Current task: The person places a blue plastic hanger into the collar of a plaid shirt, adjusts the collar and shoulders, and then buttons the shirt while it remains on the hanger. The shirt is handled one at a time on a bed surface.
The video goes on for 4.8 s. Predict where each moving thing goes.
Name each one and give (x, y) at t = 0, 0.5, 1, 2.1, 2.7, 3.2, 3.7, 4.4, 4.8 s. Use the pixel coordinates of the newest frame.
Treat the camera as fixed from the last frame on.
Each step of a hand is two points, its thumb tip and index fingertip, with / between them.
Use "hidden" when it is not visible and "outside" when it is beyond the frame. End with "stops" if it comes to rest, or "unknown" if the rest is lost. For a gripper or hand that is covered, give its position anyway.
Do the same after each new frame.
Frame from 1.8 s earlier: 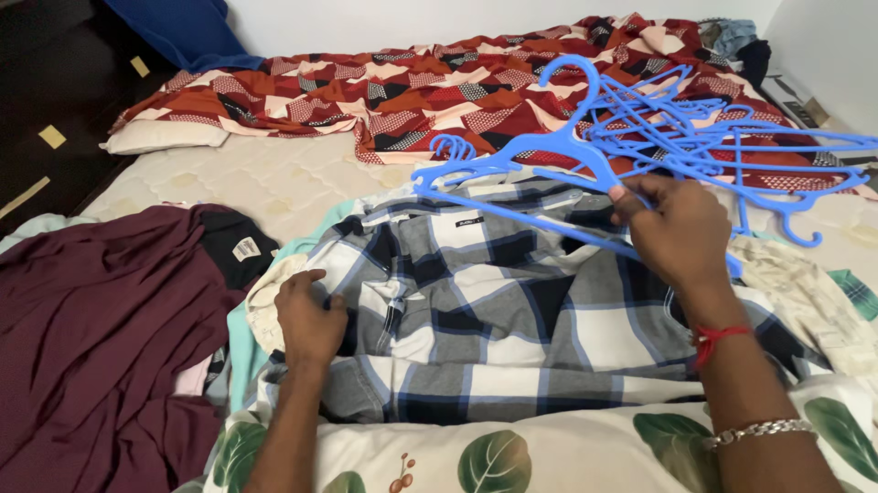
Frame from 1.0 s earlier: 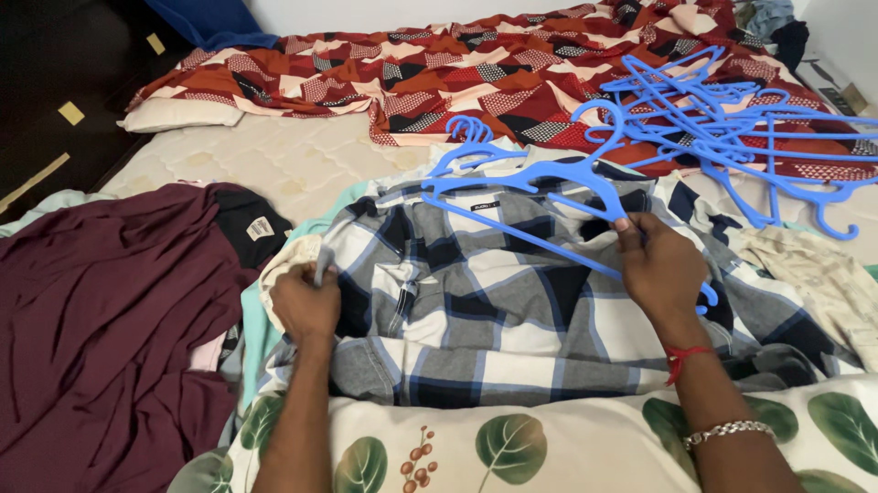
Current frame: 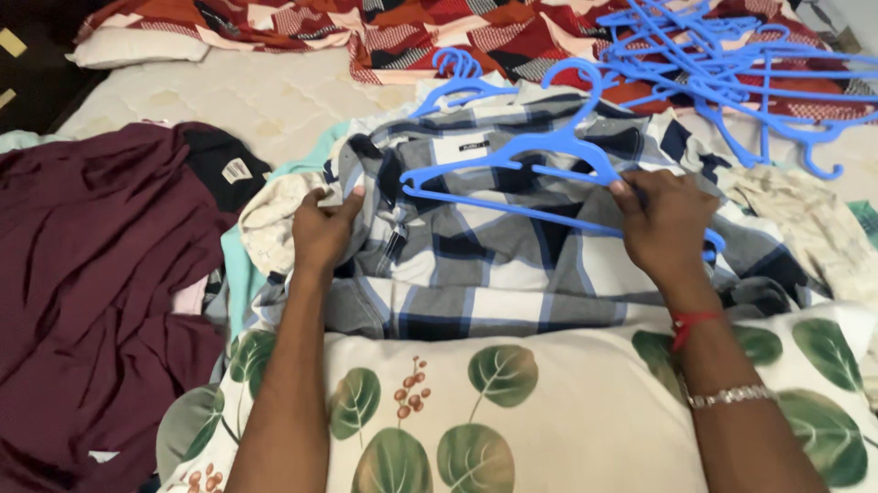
blue plastic hanger: (554, 151) (548, 159) (565, 142) (584, 107) (546, 155) (546, 161) (525, 114) (575, 156) (586, 183)
grey, navy and white plaid shirt: (519, 230) (529, 233) (524, 234) (534, 229) (530, 249) (531, 252) (486, 207) (531, 243) (532, 264)
left hand: (361, 194)/(326, 196) (343, 190)/(343, 199) (330, 168)/(330, 183) (492, 194)/(476, 185) (475, 189)/(418, 153) (444, 177)/(421, 140) (585, 225)/(572, 145) (380, 185)/(378, 170) (397, 251)/(428, 238)
right hand: (611, 186)/(622, 185) (600, 189)/(607, 183) (617, 182)/(625, 179) (623, 175)/(615, 179) (597, 196)/(600, 186) (609, 186)/(619, 175) (554, 211)/(554, 202) (600, 205)/(600, 193) (610, 214)/(610, 202)

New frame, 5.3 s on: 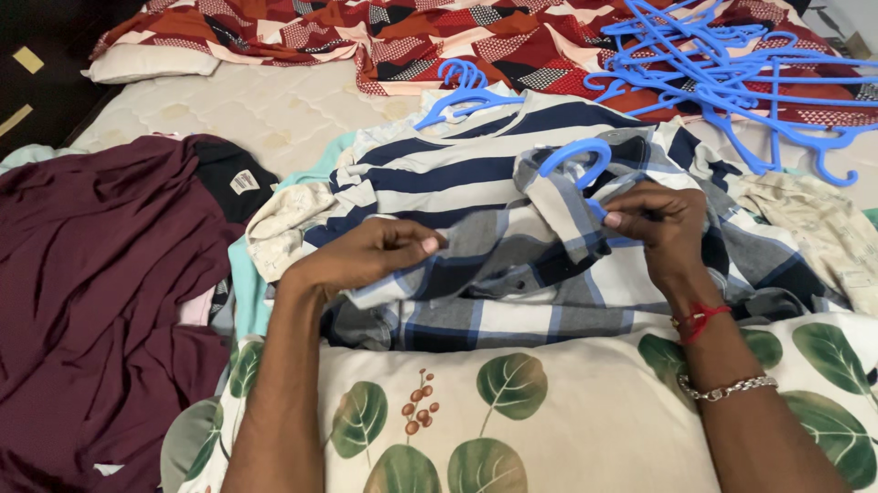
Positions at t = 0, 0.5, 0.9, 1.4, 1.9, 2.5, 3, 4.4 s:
blue plastic hanger: (582, 192) (581, 192) (574, 171) (573, 175) (584, 171) (536, 173) (482, 142) (505, 177)
left hand: (430, 252)/(443, 247) (442, 253)/(440, 252) (417, 263)/(421, 247) (416, 231)/(391, 199) (376, 163)/(389, 171) (428, 213)/(415, 208) (388, 188)/(376, 175) (395, 213)/(384, 197)
right hand: (608, 224)/(606, 210) (607, 223)/(606, 211) (609, 202)/(610, 192) (611, 201)/(612, 191) (630, 201)/(627, 191) (585, 195)/(588, 182) (659, 207)/(681, 195) (679, 194)/(693, 208)

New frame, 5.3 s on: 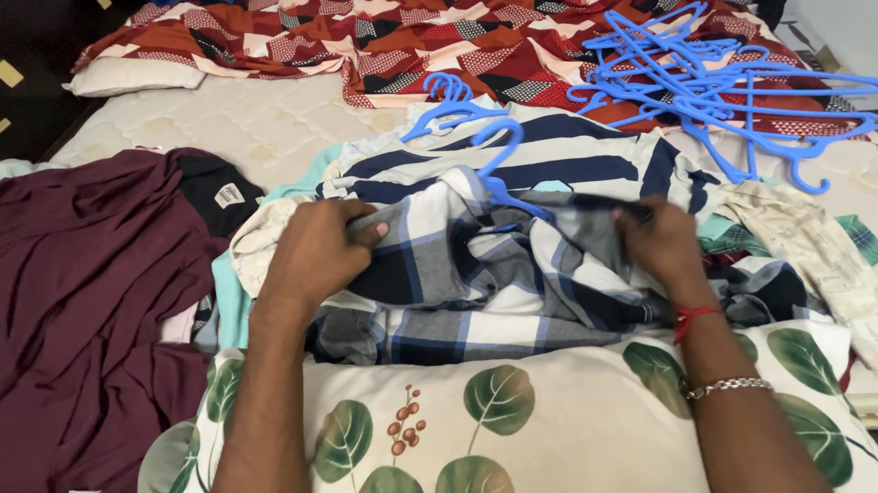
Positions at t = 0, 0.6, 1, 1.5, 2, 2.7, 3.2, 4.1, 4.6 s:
blue plastic hanger: (494, 194) (476, 137) (488, 127) (520, 154) (527, 172) (513, 138) (511, 131) (525, 162) (483, 144)
grey, navy and white plaid shirt: (519, 279) (513, 247) (518, 258) (517, 268) (514, 271) (514, 261) (501, 260) stops
left hand: (379, 230)/(373, 212) (360, 190)/(343, 189) (365, 193)/(348, 188) (389, 201)/(374, 190) (395, 209)/(379, 194) (386, 194)/(366, 184) (394, 204)/(381, 197) (406, 211)/(388, 200) (372, 211)/(358, 204)
right hand: (613, 212)/(635, 202) (673, 189)/(688, 208) (594, 240)/(613, 194) (636, 191)/(648, 181) (588, 200)/(625, 191) (624, 163)/(632, 184) (524, 201)/(536, 192) (587, 167)/(586, 161) (589, 169)/(593, 168)

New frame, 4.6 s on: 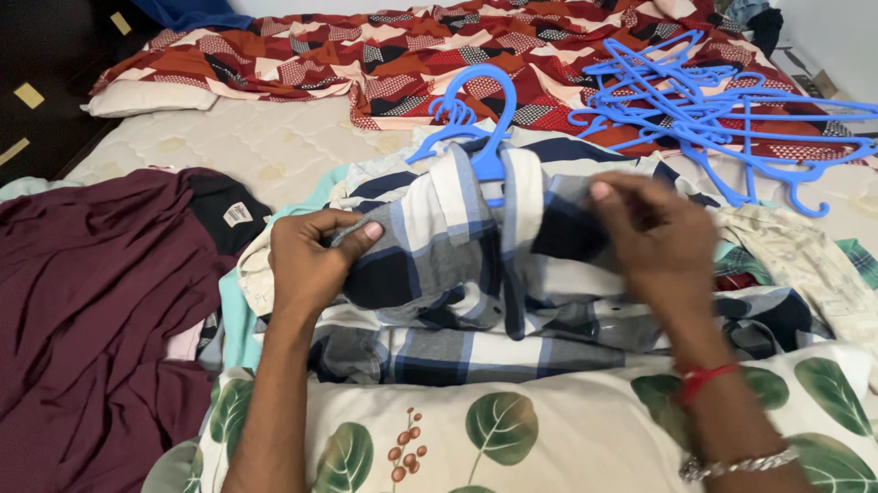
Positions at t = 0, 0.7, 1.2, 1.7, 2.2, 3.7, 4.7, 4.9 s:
blue plastic hanger: (488, 167) (517, 165) (519, 168) (502, 171) (501, 175) (501, 142) stops
left hand: (377, 231)/(364, 224) (371, 211)/(363, 196) (361, 245)/(333, 207) (372, 217)/(350, 214) (359, 213)/(347, 238) (344, 204)/(323, 189) (349, 227)/(328, 206) (345, 213)/(330, 199)
right hand: (593, 194)/(597, 193) (614, 224)/(634, 250) (630, 221)/(644, 254) (627, 228)/(624, 239) (639, 218)/(636, 214) (653, 199)/(636, 214) (663, 192)/(632, 197) (671, 192)/(639, 192)

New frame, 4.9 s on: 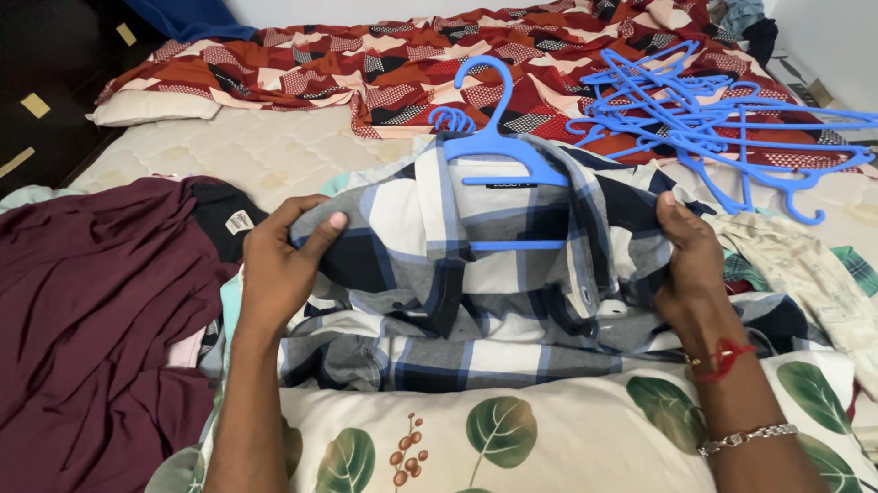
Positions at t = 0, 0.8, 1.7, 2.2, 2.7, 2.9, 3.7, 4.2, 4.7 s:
blue plastic hanger: (494, 148) (491, 156) (521, 155) (510, 166) (487, 189) (492, 179) (482, 191) (514, 216) (518, 226)
grey, navy and white plaid shirt: (505, 285) (501, 286) (505, 286) (500, 291) (500, 303) (497, 301) (494, 302) (504, 303) (505, 308)
left hand: (344, 218)/(330, 205) (327, 211)/(312, 211) (332, 204)/(301, 192) (376, 230)/(349, 193) (402, 229)/(383, 213) (407, 226)/(392, 217) (406, 225)/(389, 215) (432, 243)/(415, 228) (438, 250)/(424, 230)
right hand: (666, 195)/(634, 196) (617, 230)/(629, 199) (608, 227)/(609, 214) (602, 235)/(608, 216) (580, 244)/(583, 226) (589, 230)/(608, 196) (526, 278)/(555, 264) (549, 235)/(575, 228) (544, 255)/(550, 225)

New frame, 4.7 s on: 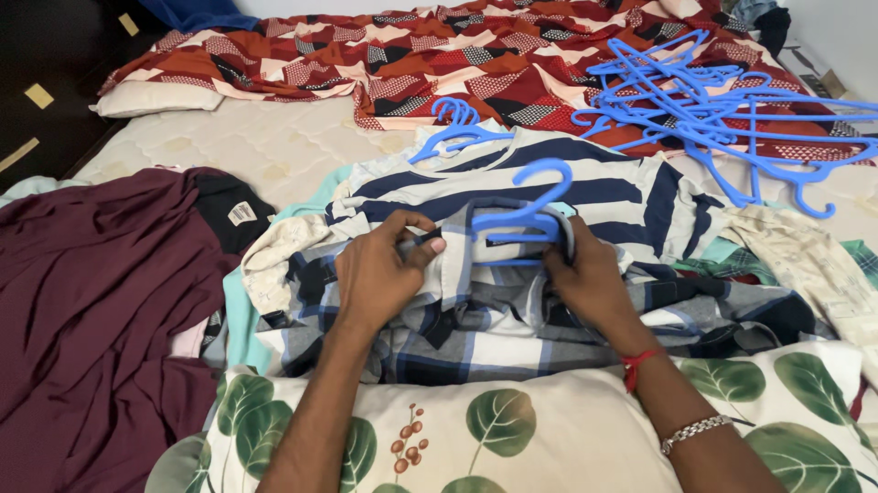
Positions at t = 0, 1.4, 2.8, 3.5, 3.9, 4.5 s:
blue plastic hanger: (521, 222) (516, 200) (502, 220) stops
left hand: (441, 246)/(427, 225) (487, 262)/(445, 268) (460, 281)/(475, 263) (462, 282)/(466, 270) (462, 275)/(465, 259) (468, 267)/(467, 255)
right hand: (547, 251)/(554, 221) (543, 224)/(566, 245) (506, 272)/(516, 238) (588, 251)/(605, 253) (569, 255)/(578, 260) (557, 235)/(552, 253)

